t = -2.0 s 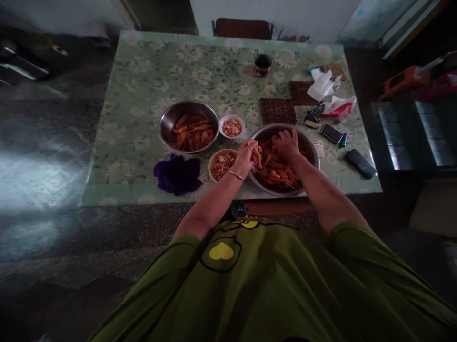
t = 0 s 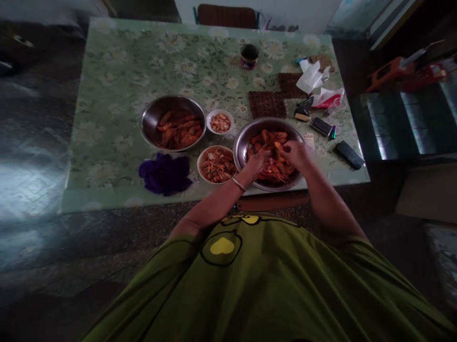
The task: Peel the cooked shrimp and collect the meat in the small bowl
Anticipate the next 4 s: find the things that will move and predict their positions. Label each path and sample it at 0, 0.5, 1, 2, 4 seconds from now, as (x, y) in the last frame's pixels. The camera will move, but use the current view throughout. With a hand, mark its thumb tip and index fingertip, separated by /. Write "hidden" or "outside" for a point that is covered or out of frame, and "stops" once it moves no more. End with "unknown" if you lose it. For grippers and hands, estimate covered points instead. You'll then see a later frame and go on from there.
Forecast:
handful of cooked shrimp: hidden (247, 154) (252, 144) (251, 145) (177, 131)
left hand: (271, 151)/(269, 156) (248, 143)/(246, 142) (266, 146)/(260, 139) (256, 131)/(256, 132) (186, 124)/(172, 121)
right hand: (278, 151)/(281, 150) (261, 154)/(259, 149) (261, 144)/(256, 138) (251, 135)/(252, 138) (277, 140)/(278, 138)

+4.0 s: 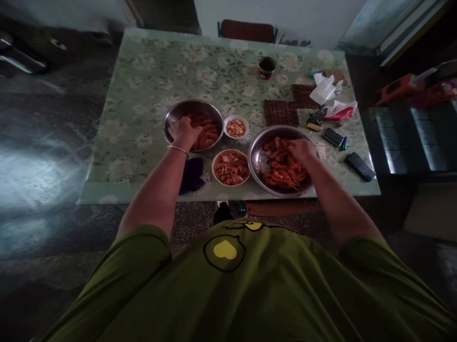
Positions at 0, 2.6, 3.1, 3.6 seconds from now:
left hand: (205, 126)/(192, 123) (267, 135)/(264, 144) (258, 138)/(254, 139) unknown
right hand: (290, 147)/(291, 146) (266, 149)/(268, 148) (266, 162)/(270, 158) (275, 149)/(269, 146)

